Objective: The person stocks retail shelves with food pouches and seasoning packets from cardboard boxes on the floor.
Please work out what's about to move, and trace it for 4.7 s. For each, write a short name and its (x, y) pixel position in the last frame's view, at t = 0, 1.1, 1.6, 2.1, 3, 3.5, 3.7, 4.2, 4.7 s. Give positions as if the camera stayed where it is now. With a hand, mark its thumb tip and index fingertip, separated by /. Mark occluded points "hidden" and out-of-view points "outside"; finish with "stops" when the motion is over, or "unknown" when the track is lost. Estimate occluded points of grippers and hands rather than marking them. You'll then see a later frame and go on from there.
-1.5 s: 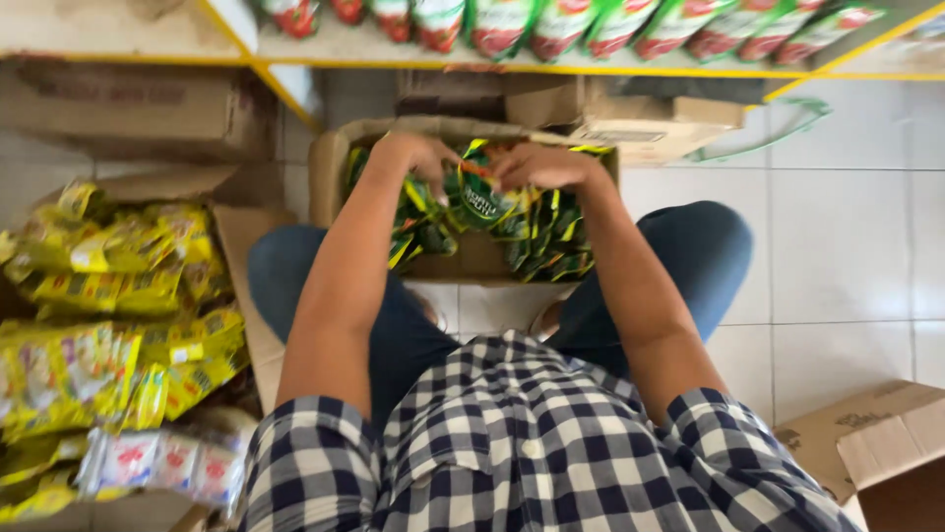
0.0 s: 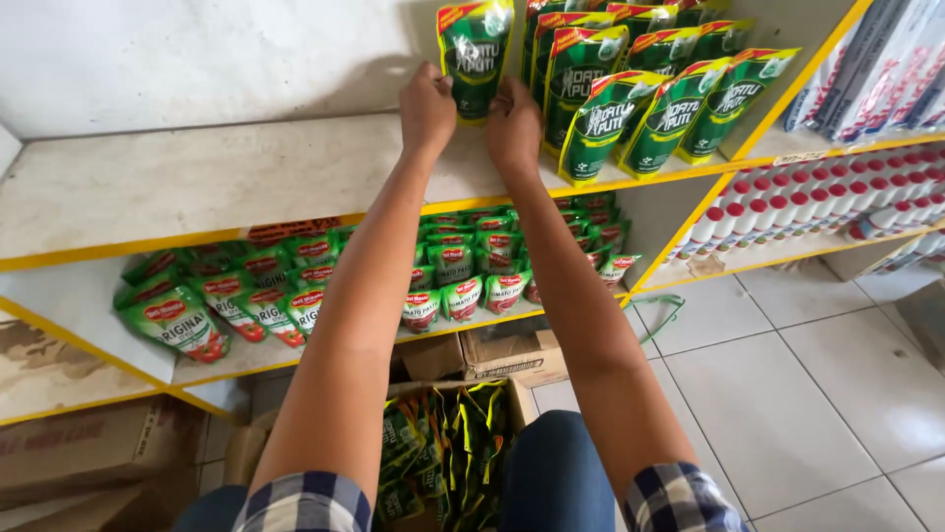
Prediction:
green Datu Puti pouch: (475, 59) (457, 111) hidden hidden hidden hidden hidden hidden hidden
green Datu Puti pouch: hidden hidden hidden (371, 495) (342, 401) (349, 363) (357, 347) (332, 347) (358, 301)
left hand: (446, 76)/(443, 80) (431, 179)/(433, 178) (324, 435)/(314, 429) (339, 447)/(333, 438) (356, 429)/(336, 379) (344, 403)/(346, 377) (338, 375)/(343, 365) (311, 361)/(338, 348) (329, 334)/(335, 327)
right hand: (500, 102)/(506, 79) (447, 205)/(447, 178) (365, 456)/(362, 451) (392, 487)/(382, 464) (364, 377)/(356, 385) (378, 377)/(374, 371) (382, 365)/(381, 362) (373, 367)/(370, 354) (397, 320)/(394, 322)

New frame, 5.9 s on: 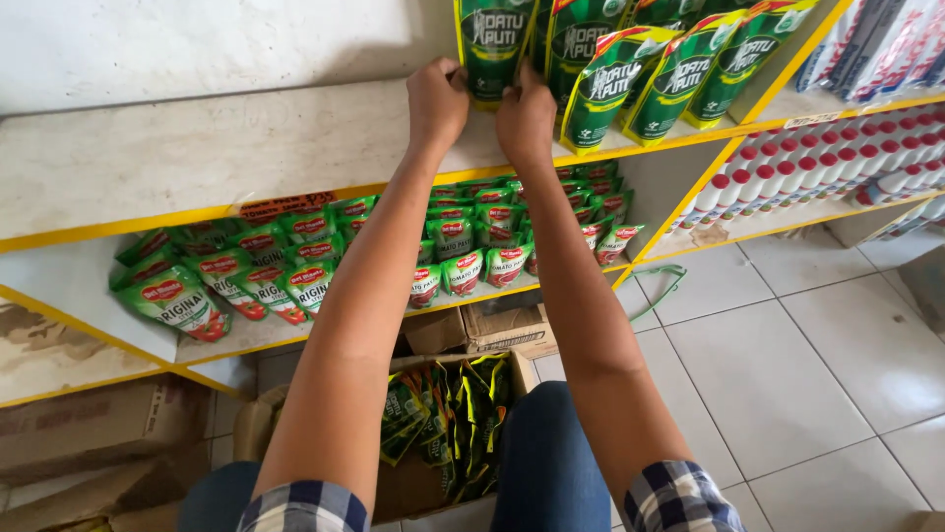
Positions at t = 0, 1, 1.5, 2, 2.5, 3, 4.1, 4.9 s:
green Datu Puti pouch: (493, 41) hidden hidden hidden hidden hidden outside hidden
green Datu Puti pouch: hidden hidden (330, 481) (356, 435) (348, 389) (344, 348) (503, 62) (458, 141)
left hand: (459, 70)/(462, 73) (338, 362)/(333, 359) (328, 383)/(321, 388) (362, 430)/(373, 401) (348, 370)/(349, 362) (341, 344)/(336, 340) (472, 100)/(468, 102) (421, 167)/(421, 157)
right hand: (510, 91)/(518, 64) (396, 393)/(398, 389) (352, 480)/(355, 469) (371, 411)/(364, 403) (415, 350)/(401, 324) (393, 323)/(389, 327) (521, 109)/(524, 99) (453, 219)/(449, 204)

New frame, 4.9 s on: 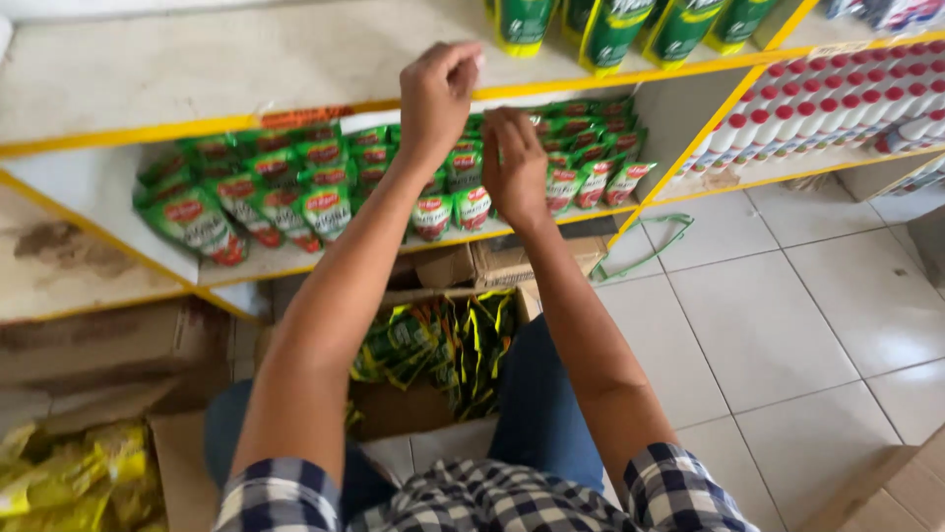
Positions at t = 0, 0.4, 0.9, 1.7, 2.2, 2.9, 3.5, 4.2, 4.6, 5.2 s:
green Datu Puti pouch: hidden hidden (363, 405) (441, 268) (427, 210) outside outside outside hidden hidden
left hand: (468, 66)/(468, 55) (369, 310)/(361, 295) (364, 314)/(355, 292) (392, 307)/(392, 300) (375, 248)/(372, 242) outside outside outside (399, 203)/(401, 219) (344, 308)/(333, 309)
right hand: (497, 129)/(494, 111) (419, 335)/(421, 329) (361, 415)/(362, 412) (421, 267)/(426, 267) (437, 235)/(433, 234) (581, 19)/(580, 15) (540, 54)/(575, 20) (536, 63)/(586, 25) (428, 205)/(431, 201) (355, 434)/(359, 416)

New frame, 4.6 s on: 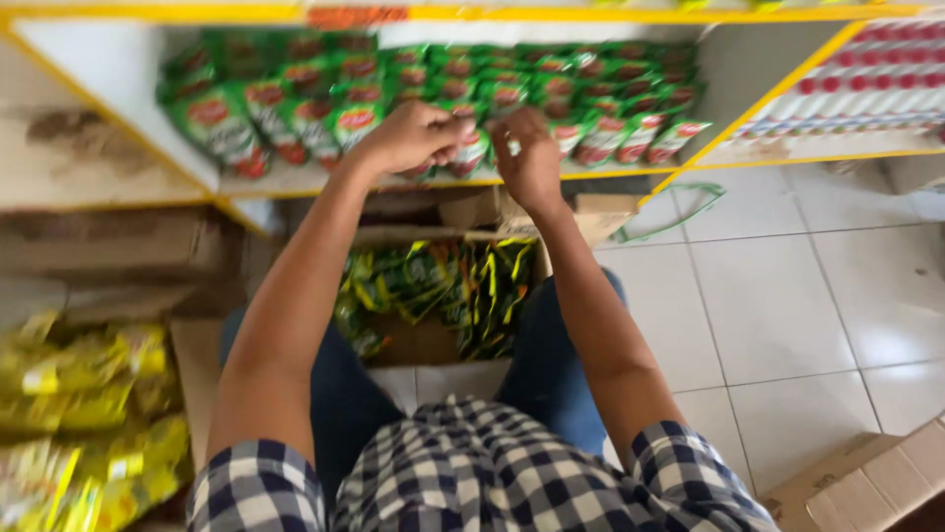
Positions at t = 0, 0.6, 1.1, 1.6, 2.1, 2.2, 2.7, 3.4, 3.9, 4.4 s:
green Datu Puti pouch: hidden hidden hidden (411, 248) (426, 222) (433, 212) (447, 160) outside outside hidden
green Datu Puti pouch: hidden (382, 342) (429, 303) (412, 340) stops
left hand: (468, 127)/(464, 146) (388, 238)/(376, 238) (393, 308)/(397, 292) (420, 245)/(404, 254) (425, 231)/(407, 230) (428, 223)/(422, 214) (413, 173)/(411, 166) outside outside unknown
right hand: (496, 132)/(499, 128) (388, 361)/(391, 345) (436, 294)/(437, 288) (433, 271)/(439, 237) (441, 240)/(432, 227) (443, 226)/(431, 208) (472, 174)/(464, 173) outside outside (480, 80)/(481, 61)

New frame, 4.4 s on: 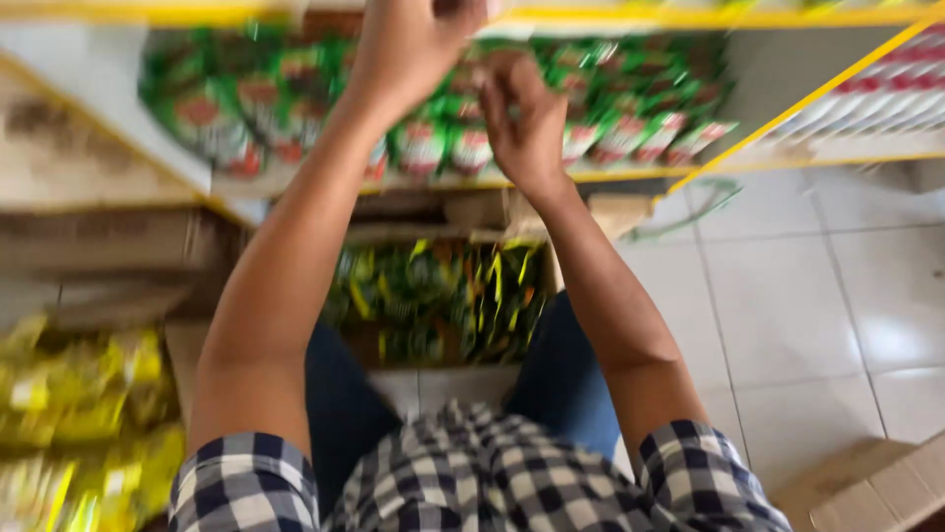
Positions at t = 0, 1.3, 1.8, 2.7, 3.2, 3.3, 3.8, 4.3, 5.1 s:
green Datu Puti pouch: (411, 344) (438, 293) (456, 204) outside outside outside outside stops
green Datu Puti pouch: hidden (411, 299) (411, 299) (411, 299) (411, 299) (411, 299) (411, 299) (411, 299) (411, 277)
right hand: (491, 77)/(492, 56) (424, 274)/(428, 270) (499, 158)/(496, 140) outside outside outside outside (425, 280)/(413, 265) (419, 264)/(416, 259)

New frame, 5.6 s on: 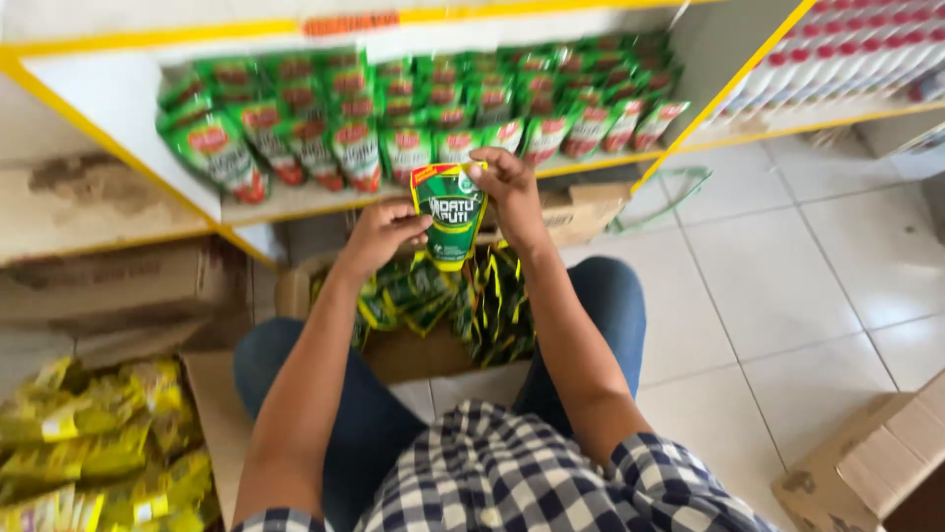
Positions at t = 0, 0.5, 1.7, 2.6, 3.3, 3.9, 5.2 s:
green Datu Puti pouch: (450, 213) (492, 1) outside hidden hidden hidden hidden
green Datu Puti pouch: hidden hidden hidden hidden (404, 307) (401, 202) outside
left hand: (431, 226)/(432, 226) (461, 14)/(457, 30) outside (417, 203)/(399, 204) (384, 253)/(369, 241) (368, 178)/(384, 194) outside
right hand: (473, 170)/(472, 162) (530, 41)/(527, 45) outside (431, 224)/(430, 205) (413, 299)/(423, 297) (429, 217)/(426, 210) outside

